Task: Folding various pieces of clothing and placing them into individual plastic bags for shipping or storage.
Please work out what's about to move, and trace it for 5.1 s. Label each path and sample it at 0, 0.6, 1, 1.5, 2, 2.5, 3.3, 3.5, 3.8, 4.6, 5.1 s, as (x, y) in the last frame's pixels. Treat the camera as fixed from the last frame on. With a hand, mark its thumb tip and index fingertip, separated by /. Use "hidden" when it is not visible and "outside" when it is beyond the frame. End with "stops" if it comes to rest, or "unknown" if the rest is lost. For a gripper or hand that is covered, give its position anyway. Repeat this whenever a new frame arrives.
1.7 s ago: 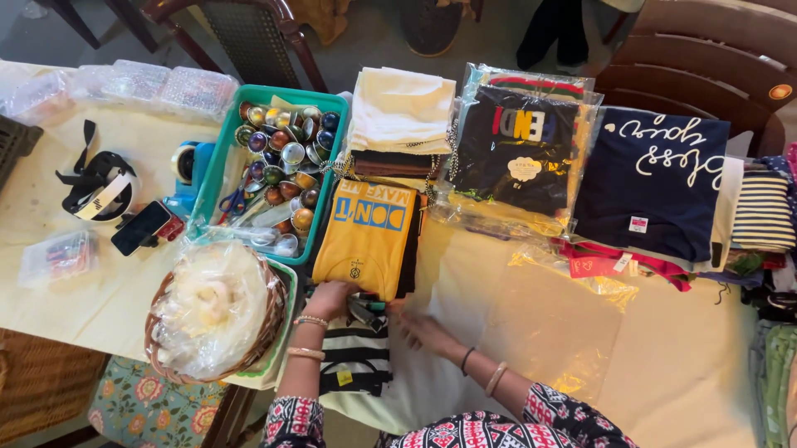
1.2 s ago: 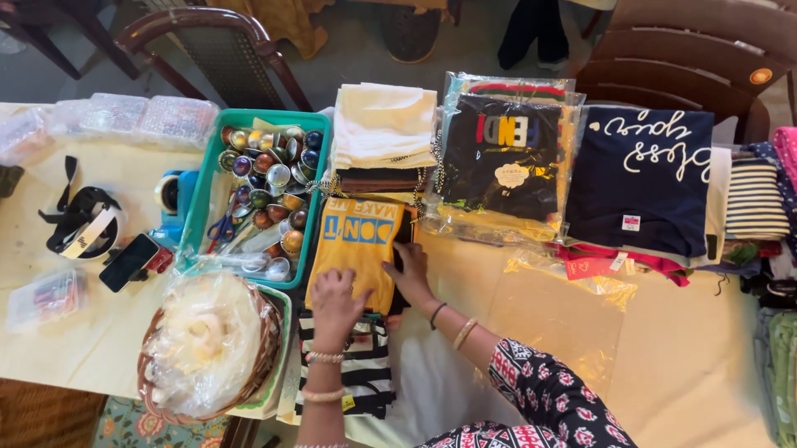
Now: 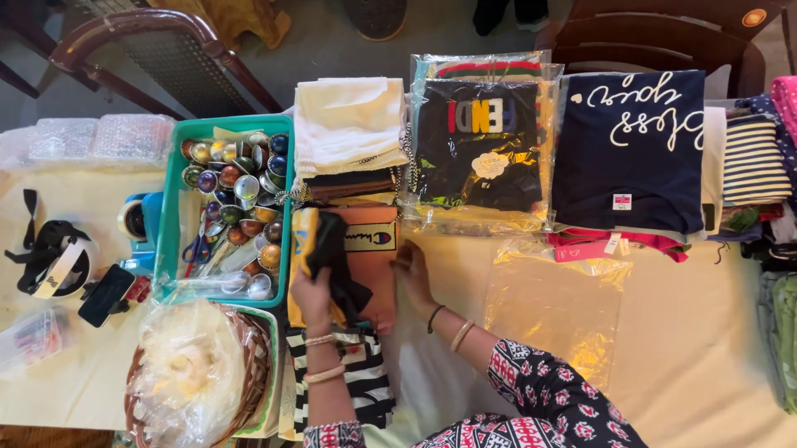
yellow DON'T T-shirt with black garments: (316, 261) (305, 258) (309, 263) (293, 263) (287, 258) (348, 256) stops
pink Champion T-shirt: (370, 259) (370, 245) (367, 259) (356, 266) (402, 284) (543, 337) (626, 352) (649, 356) (666, 362) outside outside
clear plastic bag: (553, 314) (553, 314) (553, 314) (553, 314) (553, 314) (553, 314) (553, 314) (553, 314) (553, 314) (560, 327) (569, 327)
left hand: (326, 267)/(309, 257) (309, 275)/(303, 266) (310, 275)/(302, 264) (294, 279)/(286, 268) (299, 276)/(280, 273) (427, 279)/(408, 256) (530, 349)/(513, 324) (554, 359)/(550, 330) (597, 416)/(599, 404) (565, 382)/(571, 373) (582, 430)/(589, 402)
right hand: (388, 263)/(398, 242) (355, 297)/(340, 257) (361, 271)/(371, 246) (349, 284)/(353, 269) (404, 307)/(404, 283) (521, 342)/(514, 321) (599, 353)/(631, 326) (601, 352)/(616, 325) (583, 356)/(589, 346) outside outside

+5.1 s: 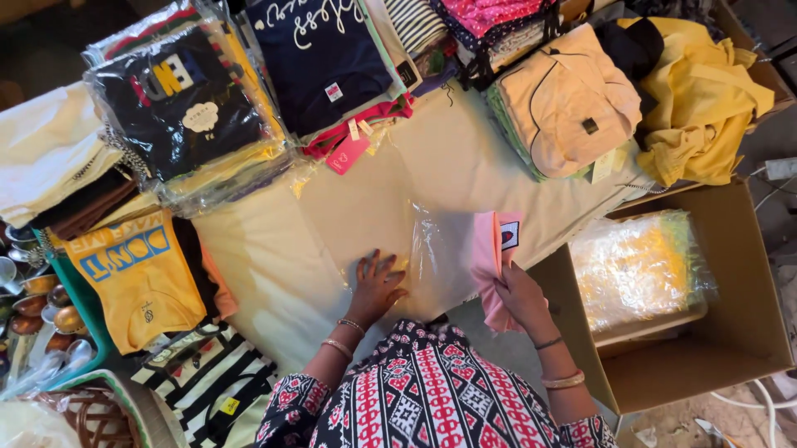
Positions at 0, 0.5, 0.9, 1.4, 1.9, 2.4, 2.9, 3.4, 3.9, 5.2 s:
pink Champion T-shirt: (496, 264) (415, 231) (413, 235) (499, 242) (451, 262) (487, 274) (503, 265) (443, 290) (427, 302) (400, 254)
clear plastic bag: (367, 224) (360, 222) (307, 235) (359, 202) (360, 211) (365, 216) (374, 218) (363, 222) (363, 222) (379, 216)
left hand: (405, 296)/(402, 272) (347, 270)/(338, 250) (336, 269)/(320, 226) (427, 222)/(420, 192) (390, 278)/(385, 252) (406, 300)/(399, 270) (395, 272)/(391, 270) (391, 290)/(389, 274) (388, 293)/(389, 269) (415, 288)/(420, 270)
right hand: (495, 282)/(501, 275) (439, 255)/(427, 241) (435, 256)/(422, 239) (503, 260)/(503, 241) (471, 296)/(461, 273) (509, 299)/(494, 278) (519, 294)/(511, 270) (471, 311)/(458, 290) (463, 320)/(445, 304) (420, 281)/(415, 257)

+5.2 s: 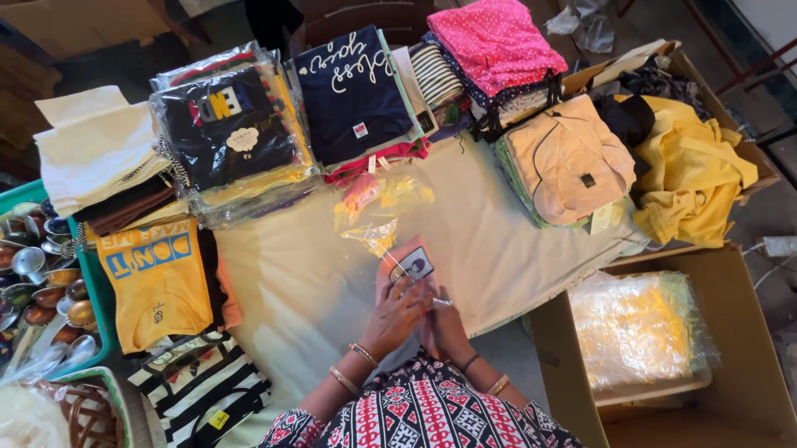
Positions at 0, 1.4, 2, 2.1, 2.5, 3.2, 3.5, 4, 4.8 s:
pink Champion T-shirt: (408, 281) (392, 246) (391, 262) (392, 262) (379, 256) (376, 254) (361, 252) stops
clear plastic bag: (392, 243) (386, 242) (383, 255) (385, 255) (377, 255) (371, 254) (363, 254) (359, 257) (368, 259)
left hand: (421, 313)/(428, 296) (406, 325)/(421, 303) (408, 331)/(424, 311) (410, 332)/(426, 311) (406, 335)/(424, 309) (404, 331)/(418, 303) (403, 331)/(418, 304) (401, 336)/(417, 309) (386, 357)/(399, 335)
right hand: (425, 309)/(422, 285) (400, 265)/(402, 244) (380, 278)/(375, 263) (366, 277)/(358, 258) (341, 265)/(333, 244) (342, 243)/(335, 219) (352, 258)/(345, 231) (366, 253)/(365, 224) (374, 310)/(356, 296)

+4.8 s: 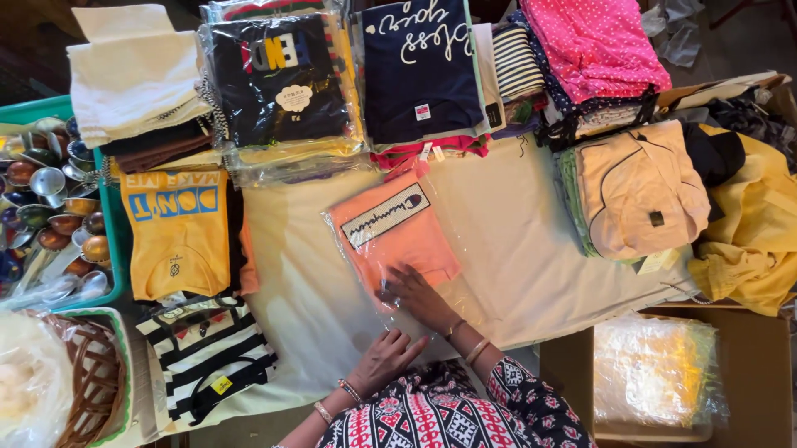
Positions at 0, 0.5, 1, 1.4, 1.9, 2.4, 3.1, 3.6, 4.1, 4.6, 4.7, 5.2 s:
pink Champion T-shirt: (395, 236) (397, 237) (397, 240) (397, 240) (397, 240) (406, 243) (400, 236) (397, 258) stops
clear plastic bag: (403, 251) (405, 255) (408, 256) (407, 255) (409, 263) (417, 264) (403, 241) (398, 256) (398, 258) (392, 260) (394, 260) (399, 255)
left hand: (407, 357)/(425, 337) (406, 360)/(422, 340) (383, 316)/(374, 306) (395, 341)/(393, 314) (387, 353)/(400, 339) (387, 321)/(373, 307) (352, 288)/(344, 287) (342, 310)/(336, 298) (401, 312)/(403, 284) (396, 260)/(385, 229) (397, 248)/(386, 215) (388, 252)/(363, 219)
right hand: (400, 304)/(384, 287) (402, 308)/(387, 289) (498, 305)/(508, 290) (478, 284)/(484, 269) (488, 309)/(465, 295) (500, 287)/(493, 279) (465, 272)/(464, 269) (473, 287)/(469, 283) (447, 293)/(449, 274) (428, 240)/(430, 216) (408, 232)/(412, 205) (425, 238)/(441, 206)

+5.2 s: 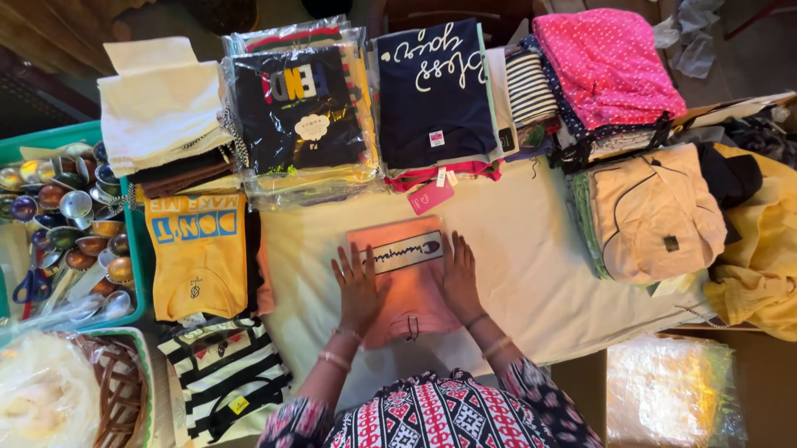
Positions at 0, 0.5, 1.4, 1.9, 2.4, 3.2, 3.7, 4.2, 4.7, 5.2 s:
pink Champion T-shirt: (405, 279) (405, 279) (382, 289) (287, 74) (292, 80) (270, 122) stops
clear plastic bag: (405, 279) (405, 279) (382, 289) (286, 75) (291, 81) (269, 123) stops
left hand: (393, 279)/(368, 246) (377, 327)/(340, 311) (346, 351)/(334, 319) (259, 146)/(236, 119) (276, 136)/(243, 107) (285, 274)/(268, 254) (259, 308)/(249, 286) (385, 318)/(389, 302) (446, 297)/(453, 292) (437, 293)/(445, 288)
right hand: (430, 265)/(446, 234) (444, 315)/(471, 286) (436, 325)/(437, 286) (351, 125)/(358, 76) (353, 120)/(371, 83) (411, 258)/(410, 249) (403, 328)/(396, 308) (540, 318)/(542, 313) (552, 376)/(560, 389) (532, 351)/(564, 373)

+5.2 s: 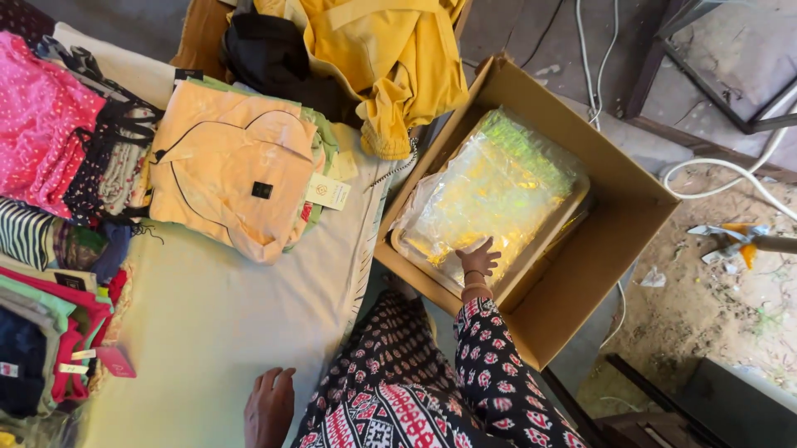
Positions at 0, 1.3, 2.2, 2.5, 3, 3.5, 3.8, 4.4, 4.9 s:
clear plastic bag with small white label: (488, 199) (462, 239) outside outside (218, 395) (185, 413) (192, 390) (212, 401) (212, 415)
left hand: (288, 386)/(290, 372) (261, 405)/(264, 391) outside outside outside (210, 429)/(210, 430) (204, 429)/(213, 434) outside outside
right hand: (451, 251)/(488, 236) (518, 278)/(520, 277) outside outside (268, 381)/(257, 352) (219, 421)/(185, 409) (276, 420)/(256, 418) (194, 371)/(172, 346) (184, 327)/(197, 329)

